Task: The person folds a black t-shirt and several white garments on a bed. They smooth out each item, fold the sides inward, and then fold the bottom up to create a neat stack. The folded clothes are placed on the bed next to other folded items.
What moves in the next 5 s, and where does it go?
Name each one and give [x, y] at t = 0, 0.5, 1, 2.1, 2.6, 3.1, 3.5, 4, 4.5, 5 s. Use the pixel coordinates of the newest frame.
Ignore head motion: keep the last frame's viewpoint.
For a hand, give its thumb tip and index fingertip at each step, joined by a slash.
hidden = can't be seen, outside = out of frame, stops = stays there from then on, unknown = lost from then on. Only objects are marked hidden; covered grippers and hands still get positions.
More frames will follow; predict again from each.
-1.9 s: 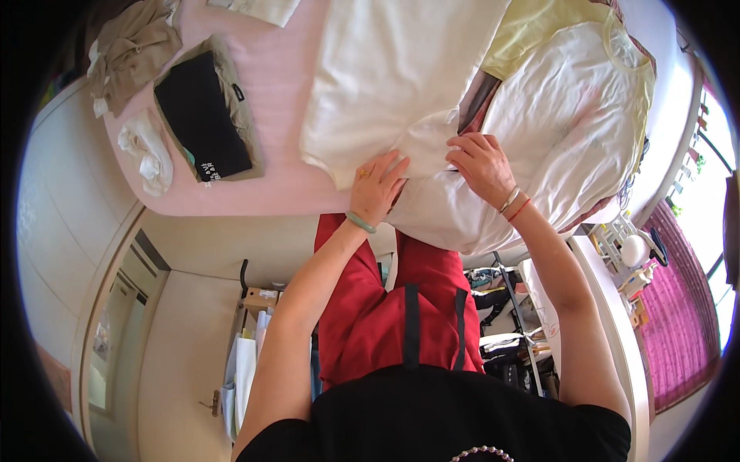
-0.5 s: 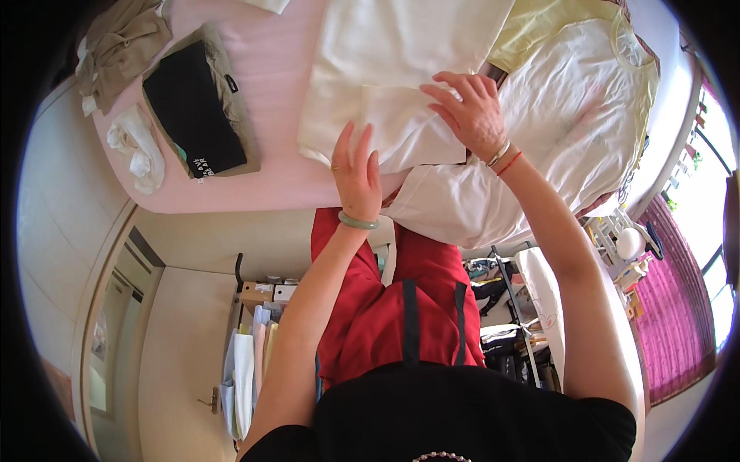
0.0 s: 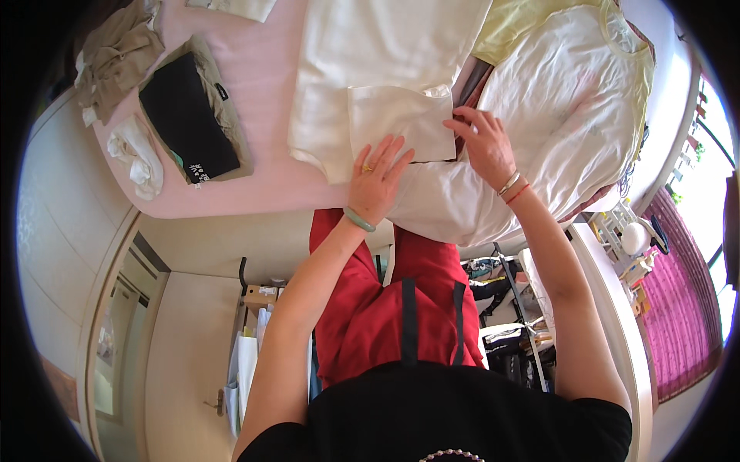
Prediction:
plain cream-white top: [385, 64] [385, 61] [388, 60] [385, 29] [392, 19] [389, 26] [391, 15] [391, 18] [390, 22] [384, 36]
left hand: [395, 170]/[410, 146] [400, 162]/[398, 140] [375, 152]/[367, 157] [308, 96]/[327, 84] [315, 56]/[318, 50] [314, 74]/[306, 53] [352, 74]/[383, 47] [348, 71]/[376, 35] [308, 94]/[338, 65] [362, 59]/[370, 61]
right hand: [466, 133]/[450, 121] [445, 141]/[437, 134] [417, 98]/[406, 80] [407, 118]/[392, 92] [430, 62]/[428, 74] [430, 74]/[434, 75] [375, 80]/[387, 32] [386, 69]/[400, 26] [423, 108]/[407, 75] [439, 114]/[423, 88]

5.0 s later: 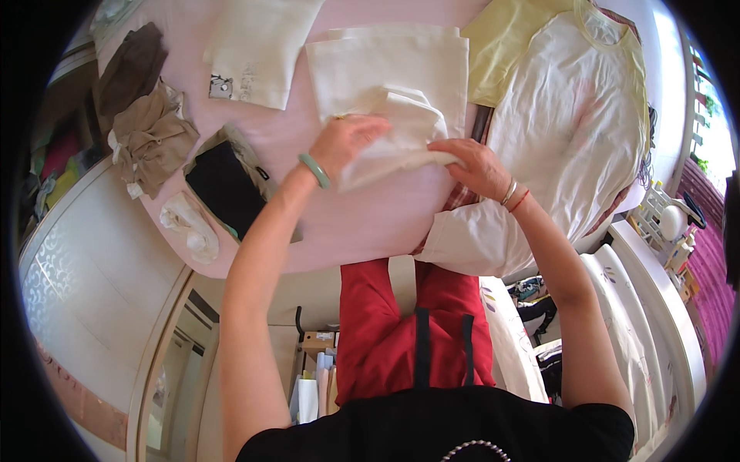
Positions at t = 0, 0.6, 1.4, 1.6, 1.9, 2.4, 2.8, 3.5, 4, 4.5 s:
plain cream-white top: [391, 104] [392, 83] [387, 70] [385, 70] [387, 70] [386, 70] [386, 70] [388, 68] [385, 70] [388, 43]
left hand: [377, 132]/[385, 129] [331, 125]/[339, 102] [322, 61]/[316, 59] [311, 73]/[307, 69] [323, 112]/[315, 111] [332, 110]/[322, 88] [370, 77]/[356, 42] [350, 84]/[308, 70] [340, 86]/[338, 90] [361, 104]/[341, 98]
right hand: [454, 165]/[435, 145] [456, 87]/[453, 79] [452, 34]/[456, 30] [450, 41]/[459, 31] [448, 62]/[462, 43] [447, 59]/[458, 28] [398, 72]/[408, 33] [433, 111]/[436, 99] [430, 56]/[426, 62] [441, 17]/outside

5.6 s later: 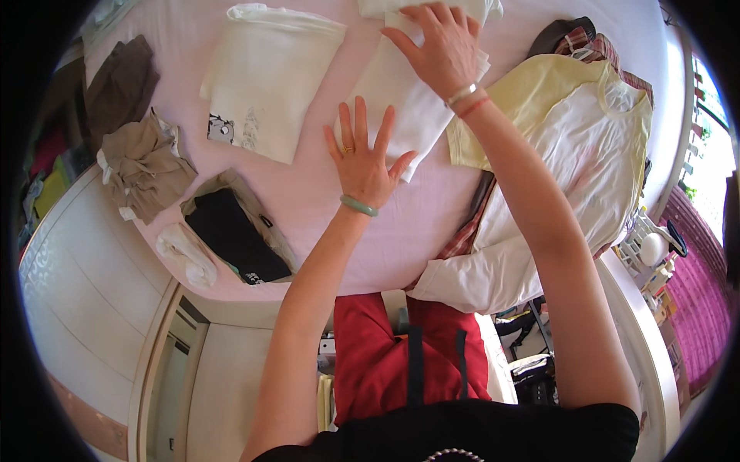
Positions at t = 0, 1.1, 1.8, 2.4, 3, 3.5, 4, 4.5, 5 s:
white t-shirt with yellow sleeves: [567, 185] [567, 185] [567, 185] [565, 222] [579, 252] [573, 233] [582, 241] [625, 310] [648, 338]
left hand: [414, 152]/[391, 109] [419, 146]/[405, 106] [509, 248]/[507, 241] [479, 292]/[477, 286] [500, 295]/[495, 290] [479, 270]/[477, 267] [488, 286]/[476, 284] [604, 290]/[596, 285] [593, 366]/[608, 354]
right hand: [396, 38]/[405, 9] [404, 86]/[402, 47] [567, 144]/[571, 135] [514, 279]/[518, 277] [533, 290]/[533, 289] [554, 259]/[550, 257] [550, 283]/[550, 281] [574, 342]/[565, 338] [647, 325]/[633, 325]

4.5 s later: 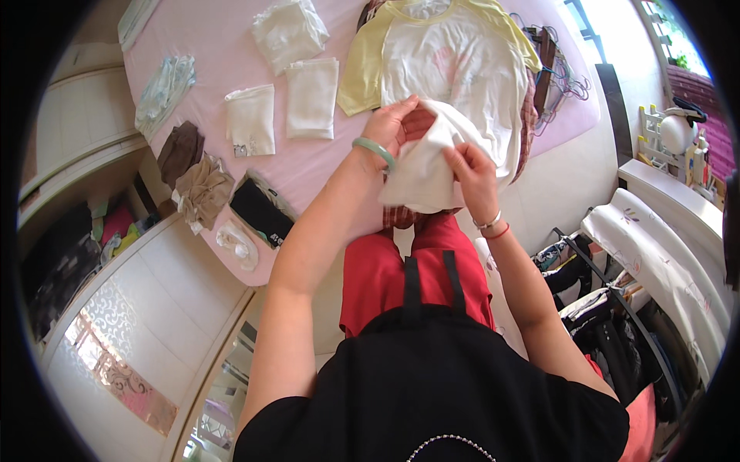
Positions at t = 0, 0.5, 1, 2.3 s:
white t-shirt with yellow sleeves: [451, 92] [448, 83] [445, 82] [447, 76]
left hand: [412, 96]/[426, 103] [468, 152]/[466, 129] [455, 82]/[452, 81] [478, 144]/[461, 97]
right hand: [446, 151]/[447, 159] [489, 82]/[480, 96] [466, 97]/[468, 97] [490, 100]/[490, 87]

